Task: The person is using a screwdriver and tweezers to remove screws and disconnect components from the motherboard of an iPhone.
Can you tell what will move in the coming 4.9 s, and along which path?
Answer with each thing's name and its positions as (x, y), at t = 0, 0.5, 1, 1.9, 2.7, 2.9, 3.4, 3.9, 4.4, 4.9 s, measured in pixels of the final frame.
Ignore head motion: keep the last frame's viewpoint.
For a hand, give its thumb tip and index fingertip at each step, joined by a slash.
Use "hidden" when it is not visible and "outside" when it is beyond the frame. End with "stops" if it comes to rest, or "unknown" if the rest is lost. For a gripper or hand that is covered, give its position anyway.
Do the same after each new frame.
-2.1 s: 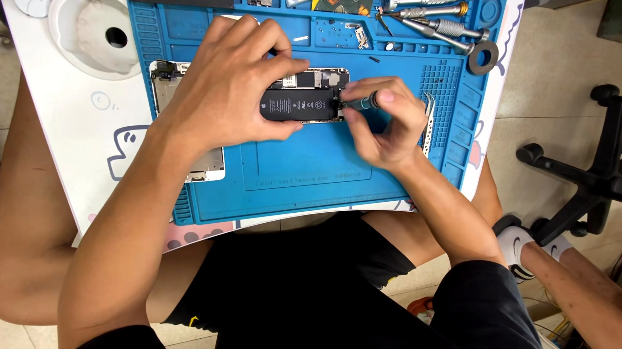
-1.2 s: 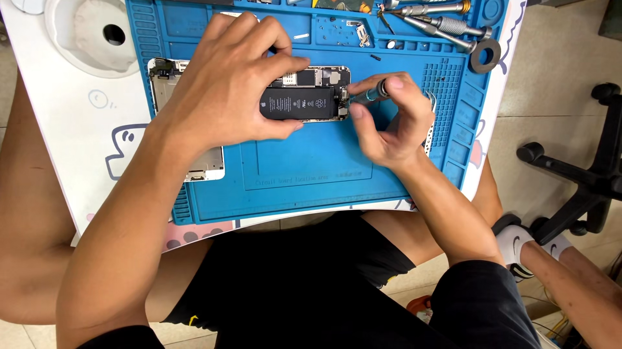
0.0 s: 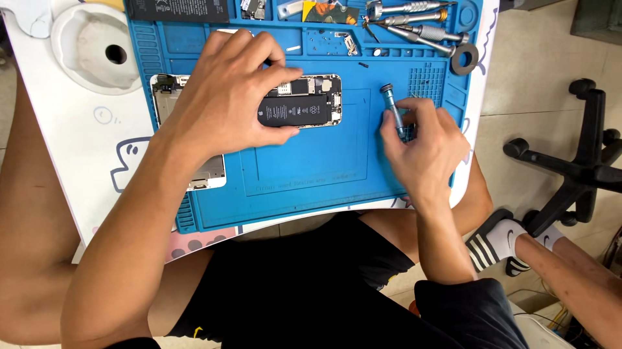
light blue precision screwdriver: (396, 114) (372, 158) stops
curved metal tweezers: hidden (421, 118) (466, 146) (388, 83) (371, 115) (370, 116) (368, 115) (369, 110) stops
right hand: (391, 111)/(401, 108) (416, 122)/(428, 122) (482, 128)/(463, 123) (366, 93)/(358, 96) (352, 113)/(351, 112) (350, 113)/(350, 112) (349, 113)/(348, 113) (352, 110)/(352, 111) stops

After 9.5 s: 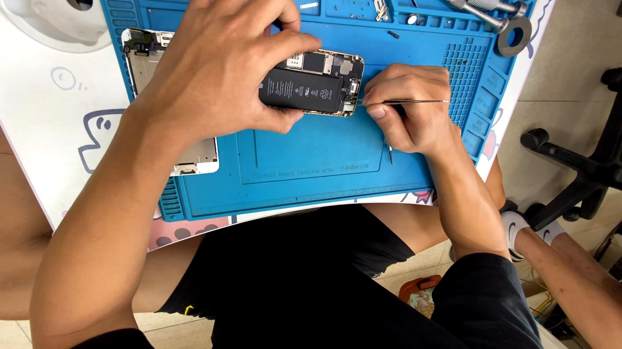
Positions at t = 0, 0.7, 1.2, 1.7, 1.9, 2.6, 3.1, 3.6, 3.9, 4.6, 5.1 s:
light blue precision screwdriver: (390, 148) (390, 148) (390, 148) (390, 148) (390, 148) (390, 148) (390, 148) (390, 148) (390, 148) (435, 82) (432, 74)
curved metal tweezers: (402, 102) (401, 101) (401, 101) (456, 13) outside outside (449, 45) (478, 94) (457, 79) stops
right hand: (375, 99)/(370, 101) (372, 99)/(368, 100) (373, 98)/(369, 99) (419, 26)/(403, 23) outside outside/(375, 3) (445, 49)/(438, 37) (446, 109)/(466, 87) (442, 118)/(451, 100) (439, 82)/(459, 55) (416, 81)/(475, 57)

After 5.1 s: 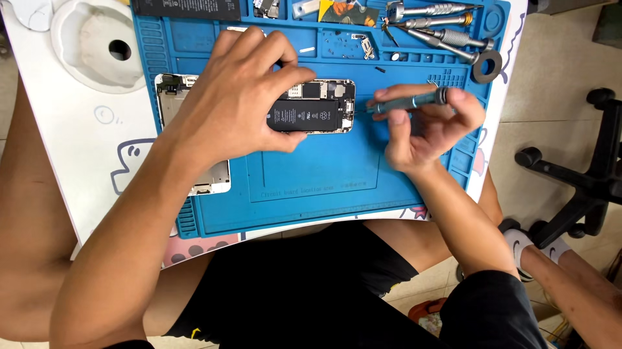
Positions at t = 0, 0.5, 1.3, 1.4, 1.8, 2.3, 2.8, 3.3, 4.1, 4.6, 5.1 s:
light blue precision screwdriver: (406, 103) (378, 126) (372, 132) (372, 130) (366, 132) (381, 126) (377, 123) (368, 131) (371, 131) (373, 123) (371, 122)
right hand: (397, 108)/(440, 88) (371, 131)/(406, 126) (366, 134)/(400, 132) (355, 152)/(400, 136) (355, 133)/(393, 130) (361, 134)/(410, 123) (344, 133)/(402, 120) (360, 131)/(393, 118) (361, 142)/(388, 124) (361, 144)/(406, 122) (370, 128)/(396, 120)

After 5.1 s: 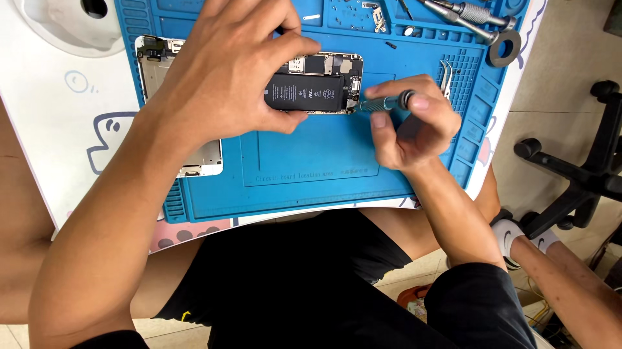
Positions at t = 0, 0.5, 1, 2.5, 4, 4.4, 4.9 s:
light blue precision screwdriver: (383, 104) (382, 105) (386, 111) (374, 106) (377, 96) (411, 72) (405, 98)
right hand: (381, 110)/(413, 101) (382, 109)/(409, 98) (360, 125)/(416, 110) (360, 112)/(402, 103) (371, 110)/(410, 82) (404, 96)/(462, 49) (401, 106)/(407, 107)

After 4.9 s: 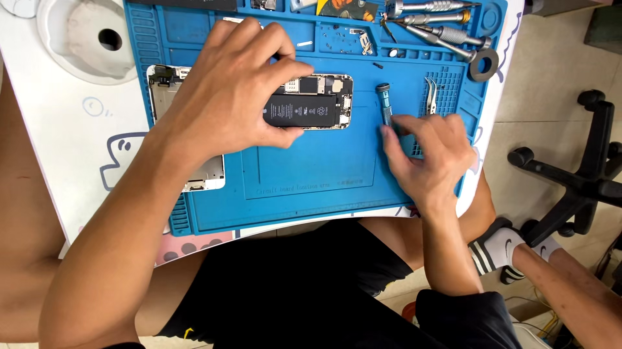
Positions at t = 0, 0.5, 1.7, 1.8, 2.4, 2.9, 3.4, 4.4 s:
light blue precision screwdriver: (387, 114) (378, 101) stops
curved metal tweezers: (431, 105) (449, 113) (401, 121) (400, 116) (403, 119) (397, 127) (403, 126) (391, 141)
right hand: (389, 121)/(394, 122) (443, 123)/(445, 123) (388, 122)/(384, 113) (389, 117)/(389, 103) (383, 124)/(384, 107) (373, 126)/(372, 121) (373, 128)/(377, 128) (360, 132)/(361, 136)

